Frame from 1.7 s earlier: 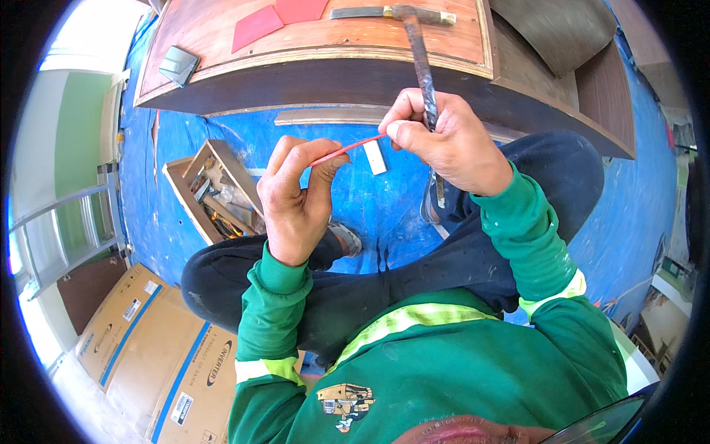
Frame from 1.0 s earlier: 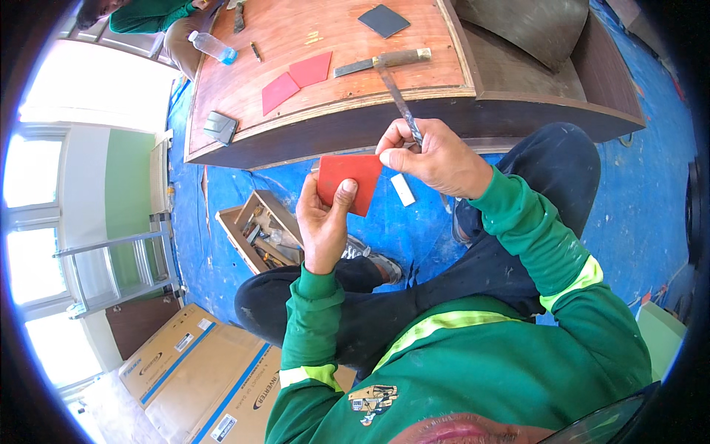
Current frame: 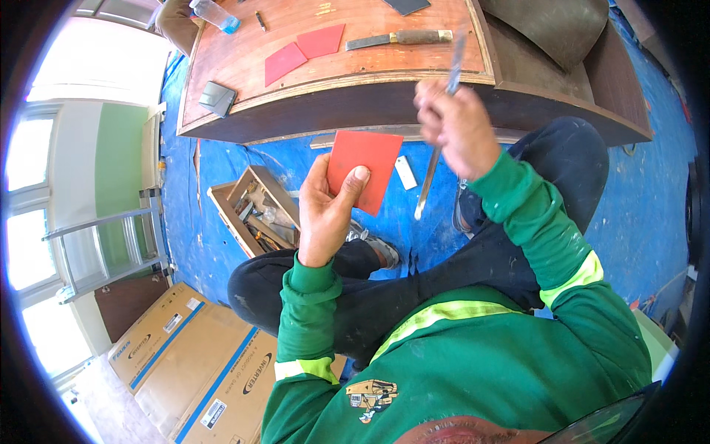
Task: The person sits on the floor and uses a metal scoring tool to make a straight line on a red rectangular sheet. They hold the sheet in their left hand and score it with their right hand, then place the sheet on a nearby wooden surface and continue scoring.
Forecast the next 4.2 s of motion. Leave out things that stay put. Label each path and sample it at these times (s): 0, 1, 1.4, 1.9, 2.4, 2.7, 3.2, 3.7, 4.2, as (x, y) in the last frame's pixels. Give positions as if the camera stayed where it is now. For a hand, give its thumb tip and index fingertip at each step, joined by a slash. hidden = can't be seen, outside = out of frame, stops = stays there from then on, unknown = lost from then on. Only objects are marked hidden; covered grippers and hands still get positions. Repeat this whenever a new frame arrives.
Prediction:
red plastic sheet: (365, 164) (347, 149) (359, 149) (367, 154) (370, 164) (355, 154) (360, 174) (332, 153) (241, 251)
long rusty metal blade: (445, 117) (427, 126) (418, 136) (426, 128) (437, 115) (434, 130) (414, 146) (381, 165) (324, 222)
left hand: (362, 167)/(355, 152) (339, 156)/(339, 142) (358, 158)/(353, 146) (357, 163)/(360, 149) (356, 172)/(352, 161) (345, 172)/(349, 162) (304, 145)/(362, 118) (259, 146)/(329, 106) (192, 265)/(192, 211)
right hand: (421, 81)/(423, 100) (387, 130)/(398, 147) (380, 137)/(386, 150) (386, 138)/(392, 150) (402, 116)/(397, 128) (385, 146)/(379, 142) (375, 167)/(374, 156) (390, 179)/(385, 161) (356, 227)/(305, 210)

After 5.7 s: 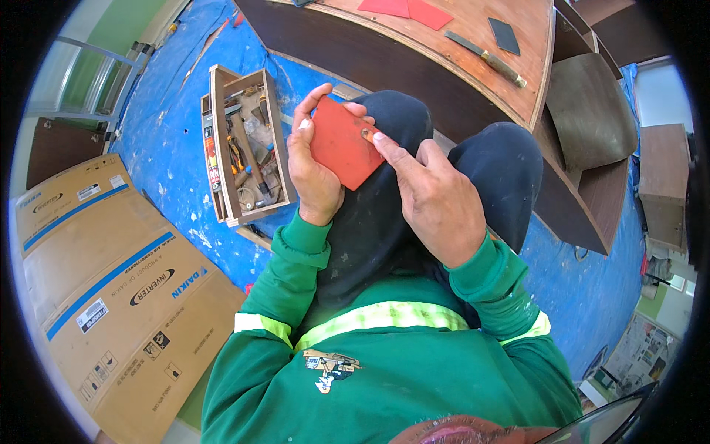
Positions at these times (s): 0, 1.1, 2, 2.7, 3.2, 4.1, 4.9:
red plastic sheet: (345, 144) (353, 141) (356, 137) (355, 135) (358, 137) (359, 135) (366, 133)
long rusty metal blade: (369, 137) (382, 139) (387, 143) (383, 141) (394, 144) (387, 128) (395, 131)
left hand: (304, 119)/(328, 85) (313, 119)/(343, 89) (319, 114)/(346, 84) (319, 111)/(348, 82) (322, 110)/(349, 82) (326, 111)/(354, 86) (331, 104)/(362, 81)
right hand: (401, 175)/(382, 139) (414, 178)/(394, 144) (421, 179)/(400, 147) (417, 176)/(396, 147) (421, 172)/(401, 142) (418, 163)/(401, 137) (427, 163)/(409, 137)

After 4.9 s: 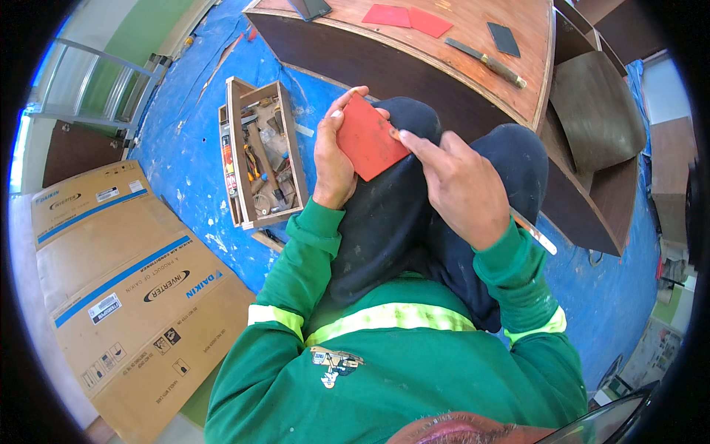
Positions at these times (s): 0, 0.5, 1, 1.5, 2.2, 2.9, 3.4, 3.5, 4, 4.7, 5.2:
red plastic sheet: (369, 138) (369, 141) (369, 141) (368, 141) (369, 121) (392, 121) (383, 126) (382, 126) (386, 127) (389, 130) (393, 138)
long rusty metal blade: (395, 134) (395, 136) (385, 128) (379, 122) (438, 95) (457, 114) (463, 122) (455, 134) (437, 140) (429, 149) (473, 118)
left hand: (336, 112)/(364, 90) (336, 113)/(364, 91) (338, 114)/(365, 91) (336, 114)/(364, 91) (331, 77)/(368, 47) (366, 81)/(396, 70) (356, 87)/(382, 79) (355, 86)/(381, 79) (363, 92)/(386, 84) (367, 98)/(390, 91) (374, 101)/(396, 96)
right hand: (427, 163)/(408, 140) (422, 158)/(403, 134) (417, 156)/(396, 131) (411, 150)/(392, 124) (375, 109)/(395, 97) (417, 107)/(418, 120) (436, 116)/(447, 122) (425, 127)/(439, 134) (414, 132)/(419, 134) (412, 145)/(422, 137) (449, 108)/(455, 123)

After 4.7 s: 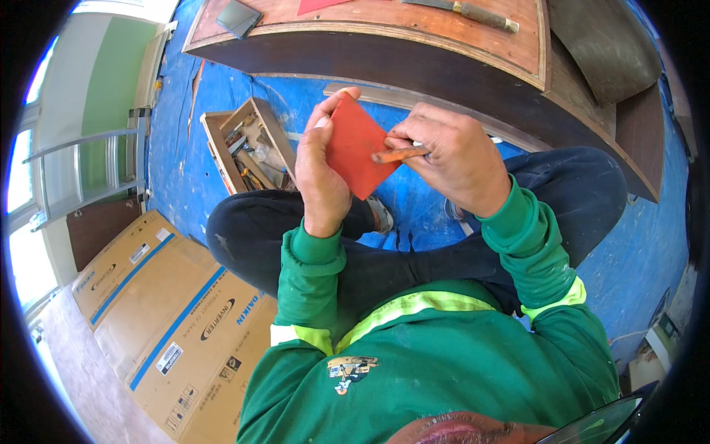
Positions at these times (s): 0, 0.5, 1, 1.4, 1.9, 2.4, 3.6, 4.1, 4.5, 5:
red plastic sheet: (358, 144) (367, 151) (365, 155) (374, 156) (360, 150) (382, 159) (360, 154) (362, 153) (370, 154) (355, 153)
long rusty metal blade: (413, 152) (458, 97) (419, 141) (431, 126) (432, 134) (429, 128) (425, 137) (420, 152) (422, 141) (446, 118)
left hand: (319, 121)/(347, 93) (328, 120)/(358, 96) (324, 122)/(352, 97) (341, 122)/(371, 105) (320, 119)/(354, 91) (346, 121)/(381, 102) (317, 125)/(354, 98) (323, 127)/(353, 98) (331, 125)/(358, 99) (307, 124)/(340, 96)
right hand: (392, 152)/(400, 140) (424, 95)/(438, 109) (397, 155)/(404, 143) (401, 130)/(414, 133) (384, 143)/(387, 156) (380, 130)/(384, 150) (391, 145)/(398, 150) (397, 158)/(401, 147) (396, 151)/(404, 142) (402, 125)/(408, 130)

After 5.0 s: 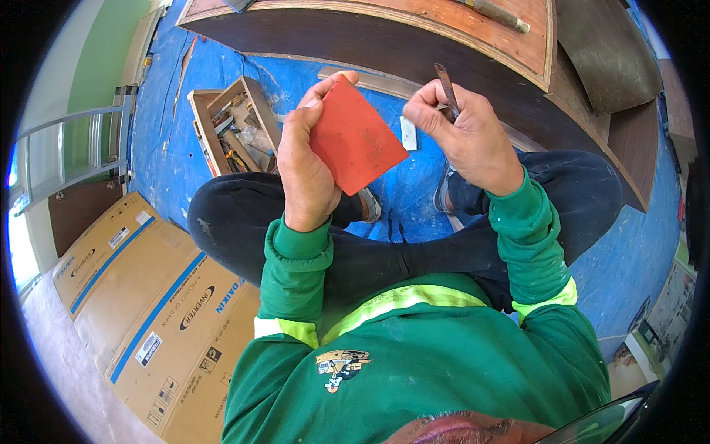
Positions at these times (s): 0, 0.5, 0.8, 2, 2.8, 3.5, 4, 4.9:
red plastic sheet: (355, 135) (365, 136) (366, 140) (347, 126) (402, 139) (409, 183) (385, 145) (414, 152)
long rusty metal blade: (453, 108) (412, 151) (427, 103) (449, 107) (467, 113) (461, 140) (475, 107) (452, 113)
left hand: (307, 101)/(343, 75) (330, 108)/(362, 86) (325, 102)/(360, 83) (295, 100)/(324, 71) (407, 121)/(397, 114) (409, 142)/(391, 145) (371, 91)/(368, 96) (396, 106)/(388, 81)
right hand: (406, 110)/(411, 117) (400, 147)/(408, 137) (416, 117)/(428, 109) (405, 106)/(416, 118) (417, 116)/(413, 122) (434, 132)/(450, 149) (426, 93)/(420, 113) (394, 126)/(402, 126)

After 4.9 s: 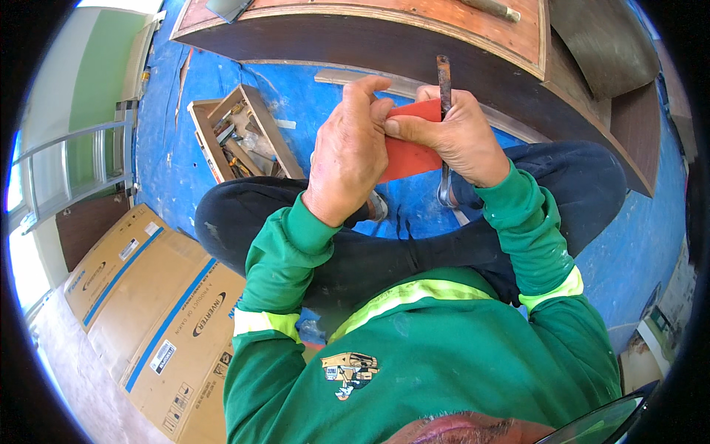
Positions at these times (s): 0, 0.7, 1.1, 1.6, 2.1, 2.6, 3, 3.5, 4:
red plastic sheet: (410, 150) (398, 122) (402, 109) (411, 119) (402, 117) (393, 110) (389, 111) (384, 101) (384, 93)
long rusty metal blade: (446, 109) (460, 99) (466, 95) (460, 82) (466, 93) (492, 67) (500, 66) (461, 86) (447, 85)
left hand: (389, 106)/(380, 82) (381, 92)/(404, 97) (369, 87)/(402, 93) (384, 94)/(412, 106) (367, 88)/(397, 102) (357, 86)/(387, 96) (356, 87)/(383, 94) (348, 84)/(376, 88) (353, 89)/(378, 83)
right hand: (389, 126)/(398, 125) (404, 105)/(406, 105) (412, 99)/(412, 79) (410, 76)/(420, 85) (421, 102)/(418, 82) (454, 51)/(454, 40) (448, 59)/(457, 39) (415, 80)/(416, 74) (407, 82)/(406, 79)

